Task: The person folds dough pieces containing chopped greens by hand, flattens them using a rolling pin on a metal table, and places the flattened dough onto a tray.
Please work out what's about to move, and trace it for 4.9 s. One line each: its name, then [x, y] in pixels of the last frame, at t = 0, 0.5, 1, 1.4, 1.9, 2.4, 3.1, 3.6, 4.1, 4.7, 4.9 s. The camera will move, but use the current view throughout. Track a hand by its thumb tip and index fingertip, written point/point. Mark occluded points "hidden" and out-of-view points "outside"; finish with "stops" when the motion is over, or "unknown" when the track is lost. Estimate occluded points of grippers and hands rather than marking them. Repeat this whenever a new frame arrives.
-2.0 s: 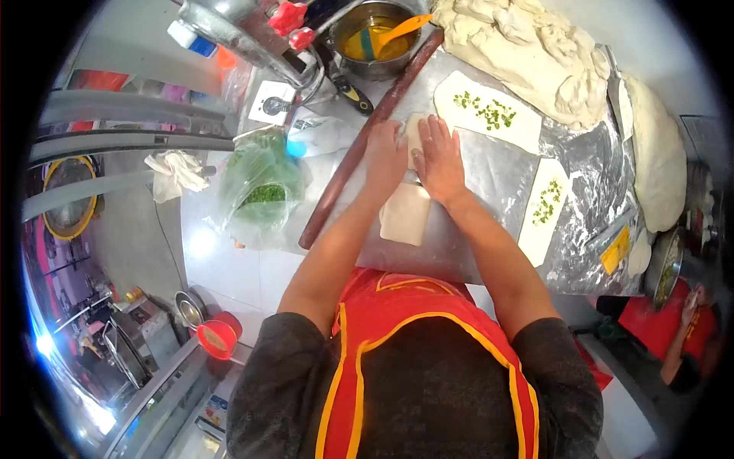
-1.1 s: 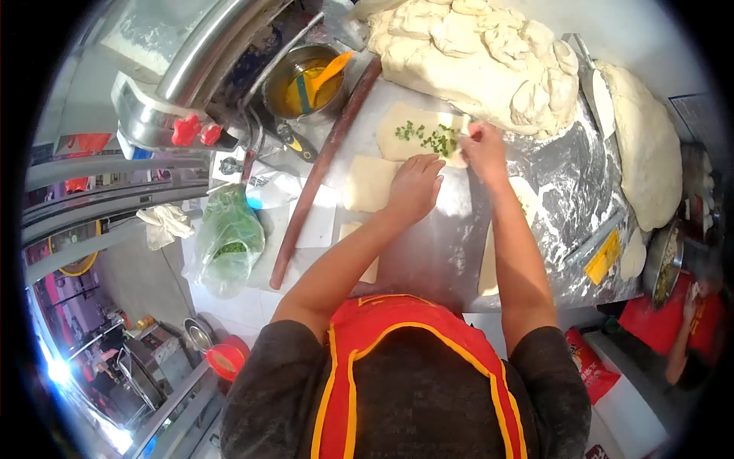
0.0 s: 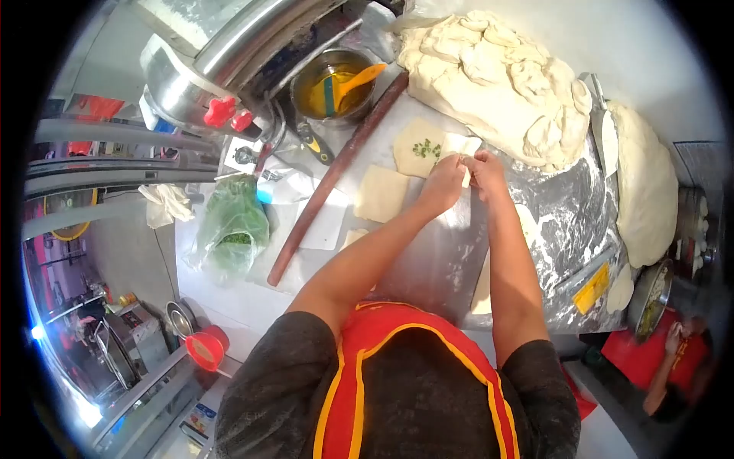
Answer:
folded dough piece with greens: [528, 229] [528, 229] [528, 229] [507, 257] [512, 256] [511, 251] [517, 251] [515, 254] [523, 242] [518, 248] [517, 252]
folded dough piece with greens: [434, 149] [411, 135] [417, 146] stops
left hand: [461, 168]/[454, 154] [404, 148]/[394, 138] [443, 211]/[443, 200] [472, 322]/[481, 314] [492, 290]/[488, 285] [497, 246]/[495, 240] [482, 248]/[488, 225] [488, 283]/[504, 269] [513, 242]/[505, 236] [490, 274]/[502, 266] [500, 257]/[504, 246]
right hand: [461, 161]/[465, 159] [401, 160]/[410, 130] [545, 231]/[549, 222] [498, 306]/[503, 304] [506, 306]/[507, 298] [514, 262]/[517, 261] [509, 291]/[520, 275] [511, 292]/[517, 276] [536, 256]/[534, 247] [516, 283]/[519, 273] [523, 271]/[527, 260]

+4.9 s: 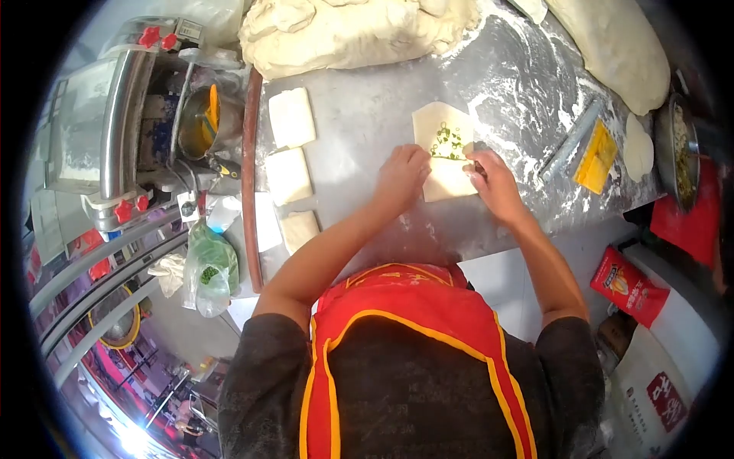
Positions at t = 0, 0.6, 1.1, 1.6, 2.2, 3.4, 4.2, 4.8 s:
folded dough piece with greens: [446, 156] [448, 153] [445, 149] [445, 150] [445, 128] [497, 109] [397, 180] [398, 178]
thin gray metal rod: [571, 140] [571, 140] [571, 140] [571, 140] [571, 140] [571, 140] [581, 134] [570, 75]
left hand: [427, 173]/[426, 158] [427, 153]/[425, 144] [431, 185]/[440, 169] [431, 196]/[438, 184] [428, 114]/[423, 108] [490, 110]/[476, 85] [380, 177]/[366, 158] [386, 175]/[363, 156]
right hand: [470, 174]/[468, 160] [471, 158]/[473, 150] [473, 185]/[462, 169] [477, 189]/[466, 179] [464, 119]/[464, 111] [512, 112]/[516, 97] [554, 156]/[568, 157] [549, 82]/[554, 62]

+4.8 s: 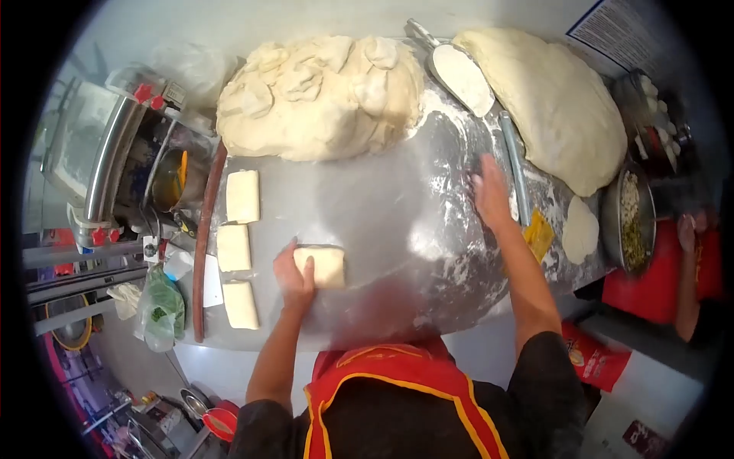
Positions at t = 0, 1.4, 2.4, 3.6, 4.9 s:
folded dough piece with greens: [321, 266] [344, 262] [352, 256] [311, 295] [290, 297]
folded square dough piece: [241, 305] [241, 305] [241, 305] [234, 311] [214, 243]
left hand: [311, 262]/[294, 243] [346, 258]/[350, 245] [354, 246]/[357, 225] [241, 279]/[226, 269] [198, 247]/[202, 235]
right hand: [477, 178]/[485, 157] [382, 259]/[376, 244] [386, 244]/[380, 221] [340, 272]/[337, 244] [248, 200]/[251, 197]

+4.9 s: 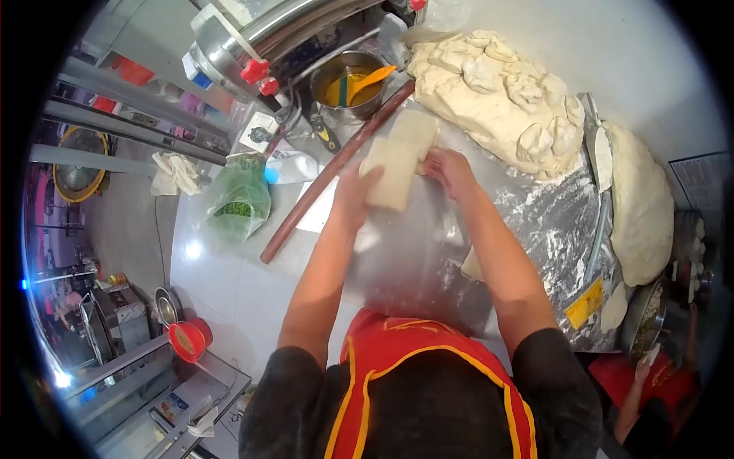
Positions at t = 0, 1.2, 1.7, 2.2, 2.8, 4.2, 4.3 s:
long brown wooden rolling pin: [333, 169] [317, 191] [402, 266] [481, 261] [474, 276] [447, 278] [452, 265]
folded dough piece with greens: [473, 265] [480, 241] [477, 261] [464, 253] stops
folded square dough piece: [393, 179] [412, 159] stops
folded square dough piece: [389, 172] [414, 134] stops
left hand: [384, 168]/[383, 157] [319, 205]/[308, 192] [380, 299]/[379, 276] [428, 232]/[426, 219] [418, 268]/[419, 241] [390, 289]/[391, 275] [393, 270]/[394, 252]
right hand: [429, 153]/[426, 150] [479, 247]/[490, 226] [488, 278]/[495, 258] [532, 277]/[545, 261] [518, 303]/[535, 286] [486, 275]/[492, 269] [507, 280]/[515, 264]

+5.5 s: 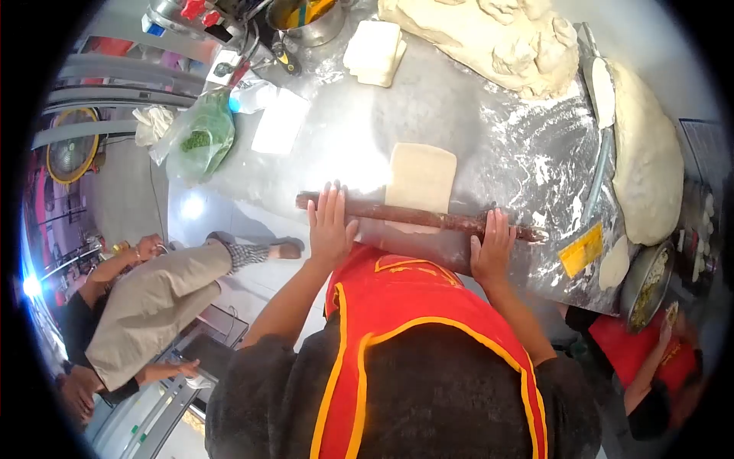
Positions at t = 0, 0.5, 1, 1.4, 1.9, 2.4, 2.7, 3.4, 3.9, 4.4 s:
long brown wooden rolling pin: [420, 217] [426, 156] [414, 220] [424, 202] [405, 221] [408, 204] [418, 185] [408, 193] [380, 223] [397, 174]
folded dough piece with greens: [420, 186] [420, 186] [420, 186] [420, 186] [407, 184] [421, 190] [421, 190] [422, 182] [380, 174] [405, 186]
left hand: [355, 221]/[340, 192] [368, 117]/[350, 89] [356, 200]/[340, 173] [367, 175]/[352, 143] [361, 229]/[363, 216] [343, 213]/[345, 195] [359, 163]/[349, 138] [346, 193]/[350, 174] [330, 233]/[328, 219] [345, 160]/[335, 135]
right hand: [478, 229]/[493, 206] [493, 144]/[509, 120] [482, 228]/[496, 205] [489, 199]/[504, 176] [394, 162]/[391, 147] [477, 209]/[485, 201] [485, 189]/[501, 168] [439, 163]/[446, 143] [385, 147]/[395, 140] [477, 191]/[492, 170]

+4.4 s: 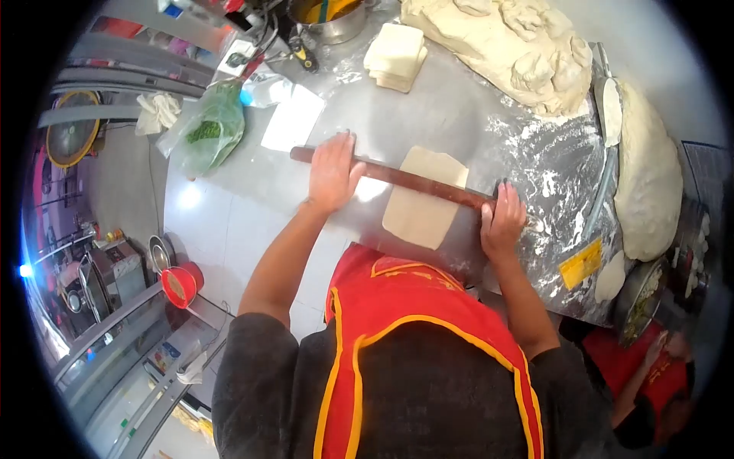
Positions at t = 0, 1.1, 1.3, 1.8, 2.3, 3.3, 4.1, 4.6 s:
long brown wooden rolling pin: [413, 181] [408, 216] [418, 160] [402, 198] [399, 232] [404, 189] [416, 162] [434, 138]
left hand: [360, 164]/[352, 137] [347, 193]/[334, 164] [372, 100]/[352, 71] [340, 158]/[335, 137] [338, 227]/[322, 199] [339, 166]/[324, 142] [353, 138]/[338, 109] [361, 89]/[346, 65]
right hand: [489, 202]/[504, 183] [474, 239]/[493, 218] [505, 155]/[523, 135] [491, 212]/[506, 191] [467, 266]/[484, 243] [480, 228]/[494, 209] [492, 194]/[511, 172] [502, 152]/[523, 136]

